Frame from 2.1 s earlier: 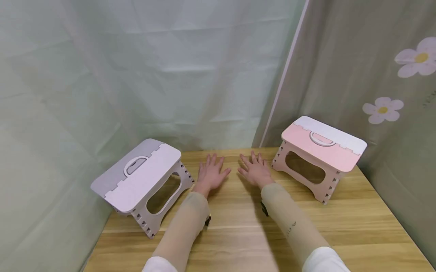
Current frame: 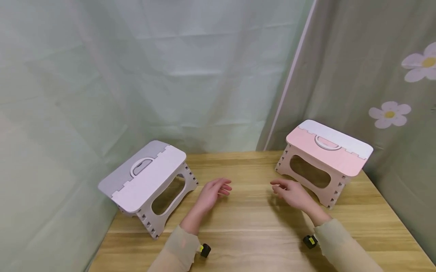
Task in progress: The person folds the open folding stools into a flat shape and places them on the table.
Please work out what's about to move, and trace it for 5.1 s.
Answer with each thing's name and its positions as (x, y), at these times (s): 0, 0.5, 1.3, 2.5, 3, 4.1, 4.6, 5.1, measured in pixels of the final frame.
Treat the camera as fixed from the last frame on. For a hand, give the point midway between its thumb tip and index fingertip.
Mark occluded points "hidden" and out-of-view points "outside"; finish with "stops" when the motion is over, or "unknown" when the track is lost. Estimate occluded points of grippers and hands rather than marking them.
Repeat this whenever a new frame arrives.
pink and white folding stool: (324, 157) (324, 157) (324, 157) (324, 157) (323, 156) (320, 158) (318, 160) (316, 162)
right hand: (265, 185) (283, 187) (314, 190) (332, 181) (330, 182) (326, 188) stops

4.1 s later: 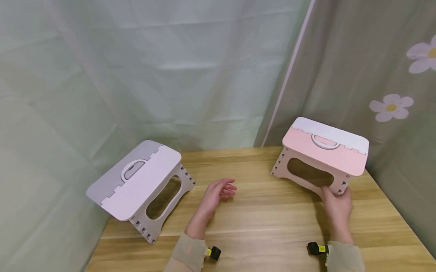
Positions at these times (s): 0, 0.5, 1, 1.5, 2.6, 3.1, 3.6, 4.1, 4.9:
pink and white folding stool: (321, 155) (319, 157) (316, 158) (304, 162) (281, 167) (270, 168) (263, 169) stops
left hand: (222, 180) (221, 180) (224, 182) (229, 184) (236, 192) (233, 192) (227, 193) stops
right hand: (326, 185) (325, 187) (324, 187) (312, 189) (289, 192) (281, 192) (274, 195) (275, 198) (274, 199)

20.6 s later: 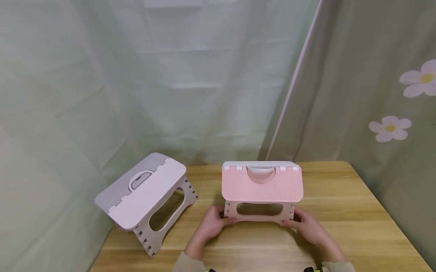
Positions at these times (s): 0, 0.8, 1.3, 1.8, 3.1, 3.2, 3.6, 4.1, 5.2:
left hand: (228, 219) (228, 217) (228, 217) (227, 213) (225, 213) (225, 213) (220, 209) (223, 212) (230, 210)

